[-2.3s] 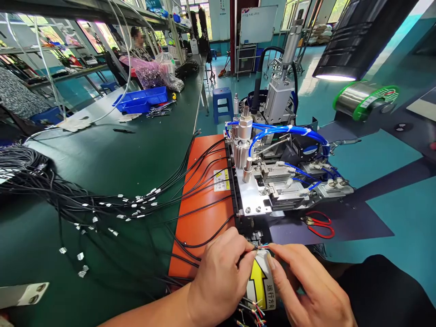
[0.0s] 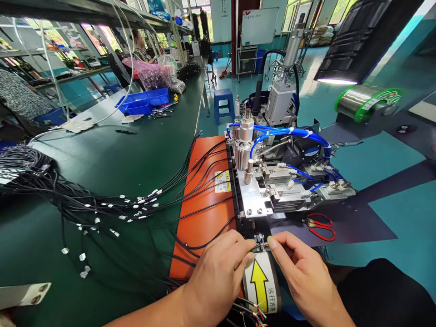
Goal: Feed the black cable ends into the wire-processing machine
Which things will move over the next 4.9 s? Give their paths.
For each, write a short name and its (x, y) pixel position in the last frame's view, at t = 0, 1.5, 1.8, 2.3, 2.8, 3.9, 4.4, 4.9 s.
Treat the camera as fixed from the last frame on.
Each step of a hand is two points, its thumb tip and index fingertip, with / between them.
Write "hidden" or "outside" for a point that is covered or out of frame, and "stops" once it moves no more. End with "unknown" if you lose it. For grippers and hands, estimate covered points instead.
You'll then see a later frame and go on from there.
left hand: (250, 254)/(260, 247) (245, 245)/(257, 241) stops
right hand: (269, 241)/(262, 245) (266, 232)/(263, 237) (267, 233)/(264, 241) (266, 233)/(265, 241) (265, 233)/(264, 243) (269, 238)/(265, 245) (268, 232)/(260, 231) (267, 233)/(264, 236)

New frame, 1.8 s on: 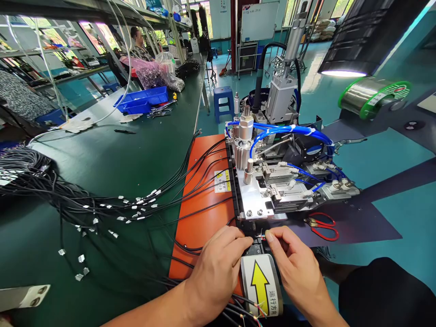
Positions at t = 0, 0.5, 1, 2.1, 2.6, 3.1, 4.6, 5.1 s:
black cable with stripped end: (255, 239) (255, 238) (256, 238) (256, 239) (257, 238) (257, 238) (214, 232) (214, 232)
bunch of black cables with connectors: (206, 154) (206, 154) (206, 154) (206, 154) (206, 154) (206, 154) (201, 154) (188, 123)
left hand: (247, 248)/(257, 243) (247, 247)/(256, 243) (246, 248)/(258, 246) (247, 248)/(256, 245) (247, 249)/(256, 247) (247, 250)/(255, 246) (221, 139)/(218, 135) (209, 107)/(207, 109)
right hand: (268, 235)/(265, 242) (267, 234)/(266, 242) (266, 235)/(265, 244) (270, 239)/(266, 246) (269, 234)/(260, 233) (268, 235)/(265, 238) unknown

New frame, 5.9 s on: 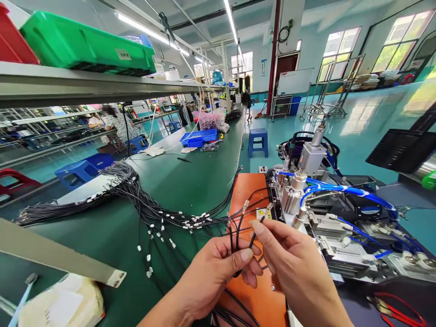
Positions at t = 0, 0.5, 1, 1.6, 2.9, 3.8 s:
left hand: (254, 250)/(259, 258) (251, 253)/(264, 265) (253, 259)/(266, 278) (250, 255)/(259, 277) (254, 255)/(260, 290) (245, 242)/(255, 257)
right hand: (251, 220)/(252, 243) (240, 222)/(247, 247) (235, 220)/(235, 238) (224, 239)/(229, 230) (228, 222)/(230, 237) (247, 223)/(245, 239)

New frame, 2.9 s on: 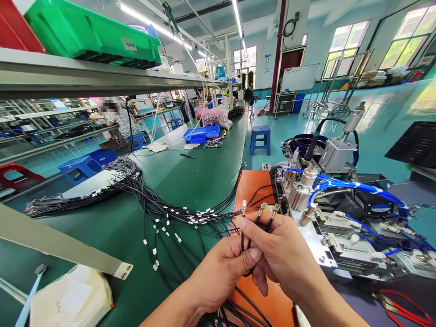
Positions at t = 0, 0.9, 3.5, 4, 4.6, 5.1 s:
black cable with stripped end: hidden hidden outside outside (341, 320) (326, 303)
bunch of black cables with connectors: (249, 238) (245, 230) (251, 187) stops
bundle of black cables with colored wire tips: (237, 313) (237, 313) hidden outside stops
left hand: (267, 250)/(273, 284) (257, 237)/(266, 252) outside outside (337, 319)/(339, 320) (318, 307)/(317, 320)
right hand: (238, 217)/(240, 232) (259, 218)/(256, 234) unknown

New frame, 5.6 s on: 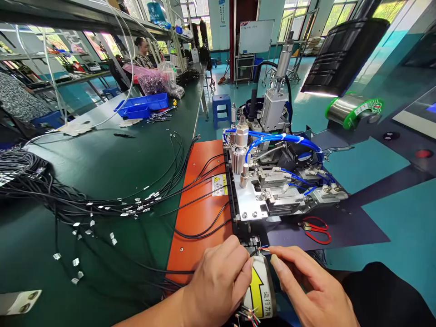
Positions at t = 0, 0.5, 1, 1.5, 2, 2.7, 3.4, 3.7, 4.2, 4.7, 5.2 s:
black cable with stripped end: (256, 252) (256, 255) (256, 250) (254, 252) (255, 251) (256, 254) (254, 241) stops
left hand: (247, 261)/(247, 271) (249, 262)/(246, 276) (246, 260)/(248, 270) (247, 259)/(245, 274) (247, 259)/(249, 269) (249, 261)/(250, 272) (239, 252)/(256, 245) stops
right hand: (275, 264)/(268, 254) (267, 262)/(263, 267) (273, 252)/(266, 248) (270, 267)/(263, 258) (277, 246)/(273, 251) (266, 245)/(261, 253) (262, 234)/(256, 236) stops

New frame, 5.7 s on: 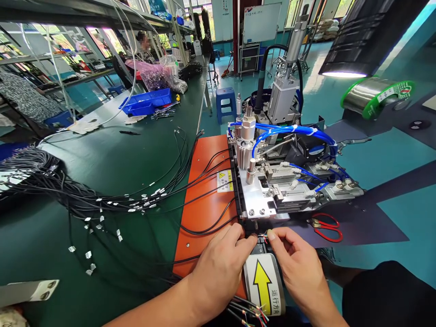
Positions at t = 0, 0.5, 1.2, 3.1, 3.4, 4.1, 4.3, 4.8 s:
black cable with stripped end: (260, 237) (256, 240) (256, 239) (209, 232) stops
left hand: (243, 251)/(257, 244) (245, 251)/(256, 244) (245, 251)/(257, 244) (236, 250)/(248, 239) (245, 260)/(258, 246) (259, 253)/(257, 261) (257, 252)/(255, 264) (258, 254)/(254, 267)
right hand: (268, 233)/(265, 239) (266, 244)/(264, 246) (271, 239)/(270, 247) unknown

